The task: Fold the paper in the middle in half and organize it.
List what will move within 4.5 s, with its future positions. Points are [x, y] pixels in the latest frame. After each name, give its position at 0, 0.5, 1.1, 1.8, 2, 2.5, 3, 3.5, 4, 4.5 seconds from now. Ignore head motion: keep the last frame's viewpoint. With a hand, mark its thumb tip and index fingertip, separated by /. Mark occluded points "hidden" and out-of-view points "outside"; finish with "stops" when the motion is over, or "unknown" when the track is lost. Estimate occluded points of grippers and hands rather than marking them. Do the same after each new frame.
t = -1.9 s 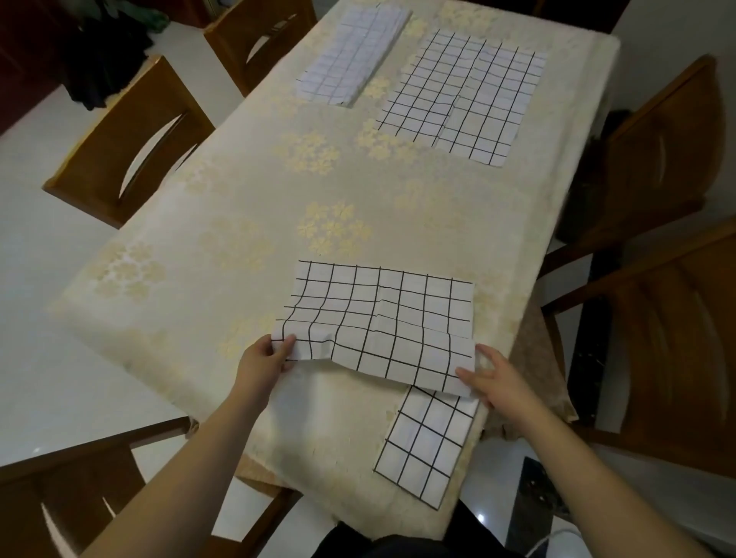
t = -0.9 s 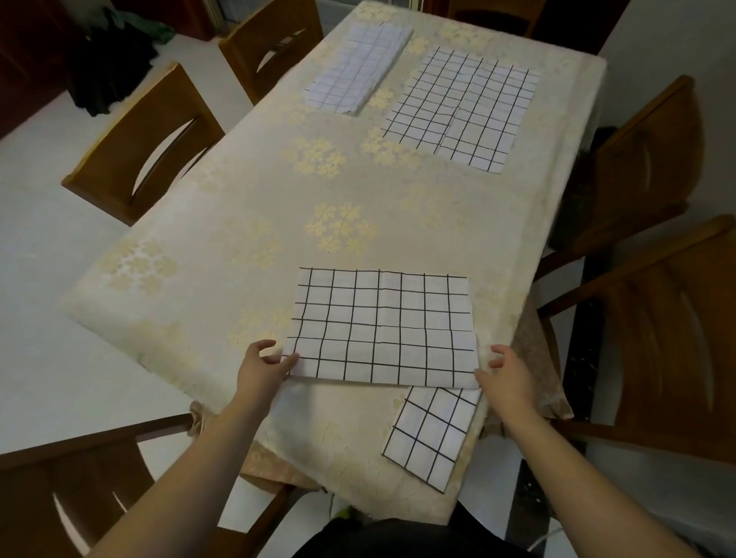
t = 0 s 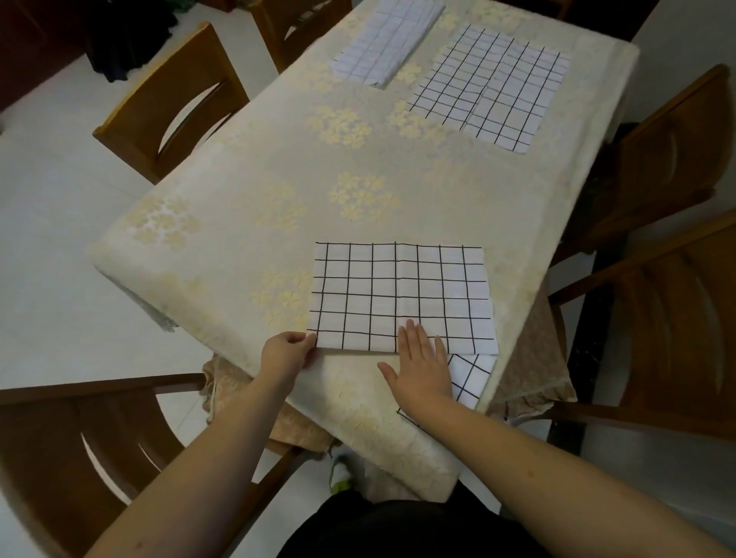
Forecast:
white black-grid paper sheet: [399, 297] [383, 302] [413, 306] [432, 299] [430, 300] [431, 302] [430, 304] [426, 304] [427, 304] [432, 298]
left hand: [312, 333]/[312, 341] [293, 329]/[296, 330] [382, 306]/[377, 313] [436, 320]/[429, 303] [412, 320]/[387, 291] [408, 334]/[390, 304] [414, 362]/[394, 296] [388, 293]/[374, 296] [401, 290]/[384, 291] [411, 267]/[409, 274]
right hand: [386, 358]/[407, 322] [374, 366]/[393, 329] [417, 367]/[435, 337] [475, 321]/[477, 300] [458, 318]/[461, 293] [453, 322]/[445, 293] [467, 323]/[465, 292] [463, 325]/[457, 314] [466, 337]/[458, 319] [471, 343]/[458, 318]

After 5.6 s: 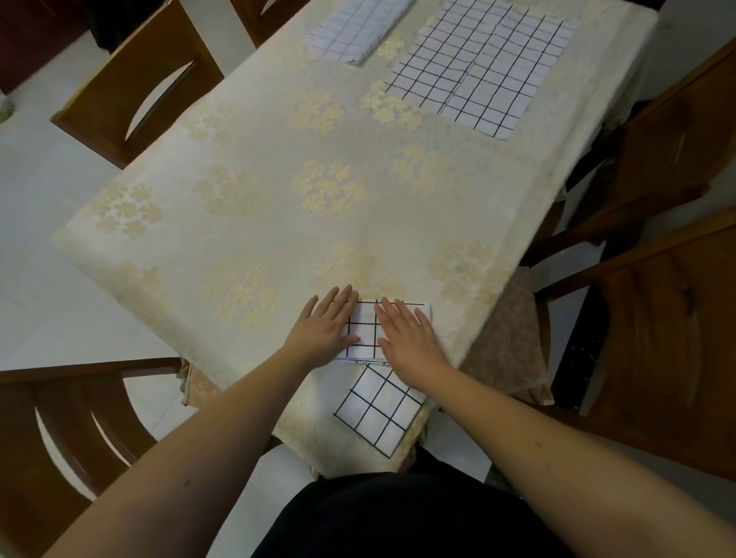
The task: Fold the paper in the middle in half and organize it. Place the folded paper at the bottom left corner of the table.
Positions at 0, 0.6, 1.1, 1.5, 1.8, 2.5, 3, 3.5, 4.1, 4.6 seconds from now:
white black-grid paper sheet: [375, 331] [378, 332] [380, 328] [378, 313] [366, 329] [363, 409] [396, 425] [395, 393] [395, 392] [383, 397]
left hand: [359, 334]/[351, 292] [330, 304]/[337, 293] [329, 311]/[327, 299] [327, 307]/[331, 309] [312, 313]/[316, 308] [321, 441]/[317, 433] [353, 458]/[355, 457] [362, 436]/[356, 436] [353, 415]/[339, 408] [389, 422]/[341, 395]
right hand: [379, 334]/[381, 299] [412, 311]/[413, 288] [408, 298]/[415, 295] [415, 285]/[415, 288] [407, 298]/[404, 304] [400, 379]/[397, 375] [425, 384]/[425, 381] [416, 349]/[419, 346] [406, 337]/[403, 322] [392, 386]/[372, 353]

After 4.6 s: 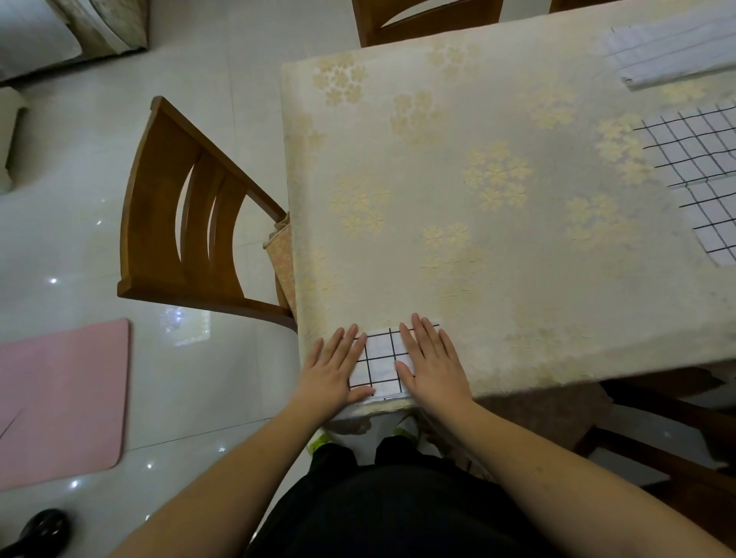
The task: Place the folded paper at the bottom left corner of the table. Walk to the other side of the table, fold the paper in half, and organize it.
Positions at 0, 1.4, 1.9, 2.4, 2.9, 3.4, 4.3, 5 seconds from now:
left hand: [374, 382]/[360, 330] [30, 498]/[58, 455] outside outside outside outside outside outside
right hand: [400, 361]/[409, 326] [113, 430]/[123, 377] outside outside outside outside outside outside

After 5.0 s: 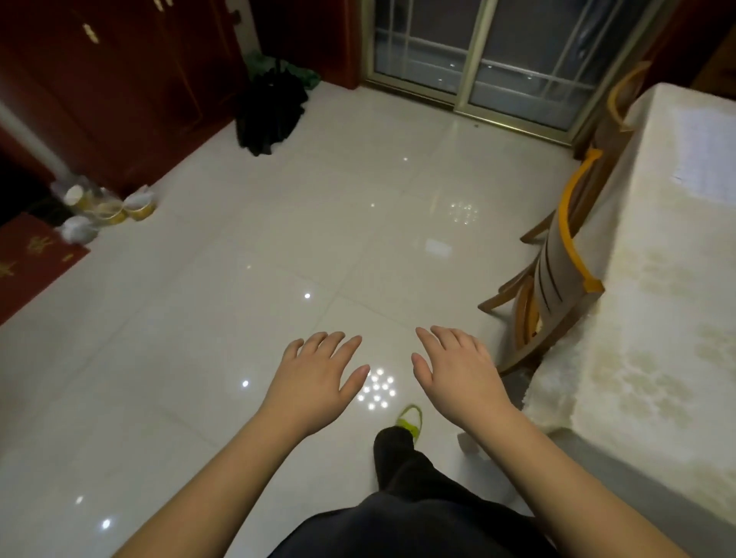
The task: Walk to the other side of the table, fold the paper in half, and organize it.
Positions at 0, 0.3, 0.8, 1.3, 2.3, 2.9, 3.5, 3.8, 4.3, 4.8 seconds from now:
left hand: [362, 364]/[360, 331] [429, 259]/[418, 247] [466, 157]/[456, 159] [488, 90]/[485, 101] [637, 53]/[637, 70] [687, 33]/[689, 56] [680, 87]/[694, 97] [681, 106]/[699, 116] [678, 111]/[686, 120] [702, 105]/[697, 111]
right hand: [416, 350]/[418, 321] [472, 253]/[473, 243] [489, 170]/[495, 166] [513, 105]/[522, 109] [645, 73]/[652, 84] [671, 67]/[680, 84] [685, 94]/[694, 109] [685, 101]/[694, 117] [681, 86]/[684, 102] [689, 74]/[697, 89]

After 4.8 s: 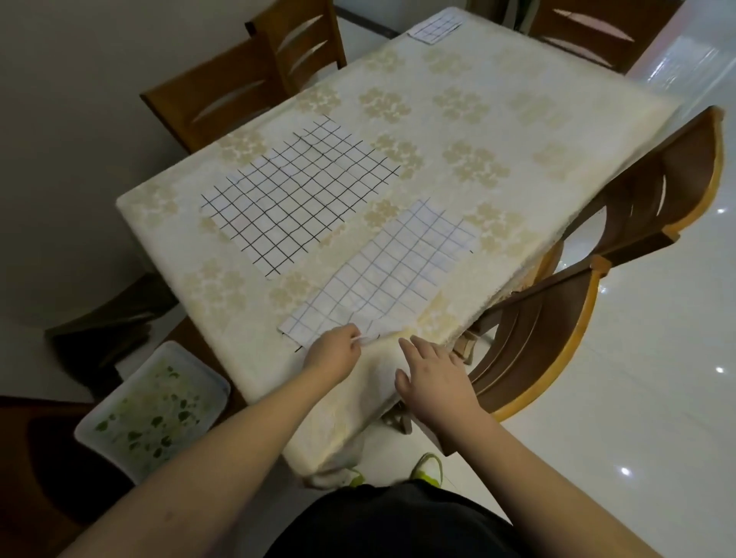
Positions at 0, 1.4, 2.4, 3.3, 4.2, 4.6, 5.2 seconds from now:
white black-grid paper sheet: [382, 276] [345, 284] [341, 294] [346, 296] [346, 297] [352, 286] [357, 257]
left hand: [354, 340]/[357, 339] [235, 282]/[232, 288] [244, 290]/[259, 277] [268, 254]/[269, 245] [282, 235]/[279, 241] [281, 223]/[279, 222] [264, 154]/[272, 157]
right hand: [397, 366]/[400, 333] [316, 381]/[334, 352] [346, 365]/[360, 338] [402, 318]/[396, 321] [399, 308]/[391, 314] [409, 307]/[398, 314] [427, 241]/[419, 248]

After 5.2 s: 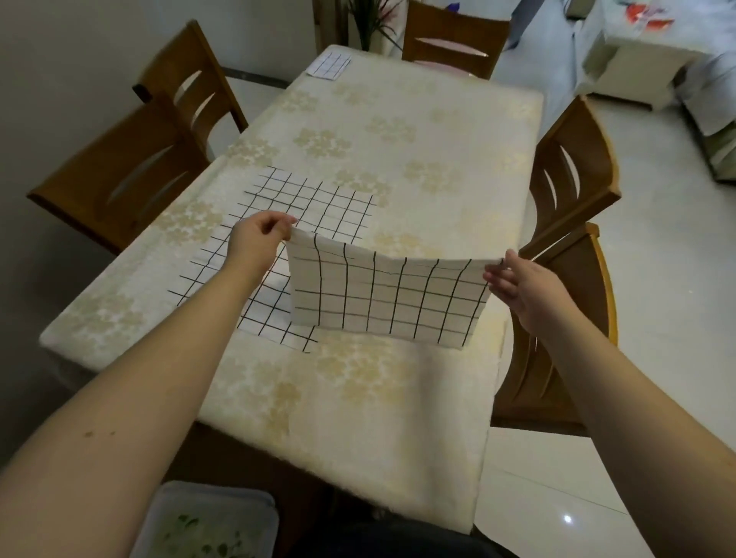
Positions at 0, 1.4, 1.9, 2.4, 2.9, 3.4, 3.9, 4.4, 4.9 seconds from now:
white black-grid paper sheet: [389, 293] [389, 336] [398, 337] [440, 334] [438, 343] stops
left hand: [287, 220]/[295, 220] [295, 350]/[293, 343] [327, 330]/[331, 333] [427, 371]/[425, 361] [422, 359]/[416, 329] [425, 389]/[423, 328] [421, 396]/[424, 325] [419, 340]/[416, 301] [402, 305]/[388, 282]
right hand: [507, 253]/[493, 262] [401, 411]/[400, 377] [385, 413]/[384, 378] [452, 379]/[454, 356] [497, 359]/[497, 349] [429, 355]/[433, 324] [442, 332]/[447, 299] [451, 336]/[451, 293] [465, 317]/[475, 297]

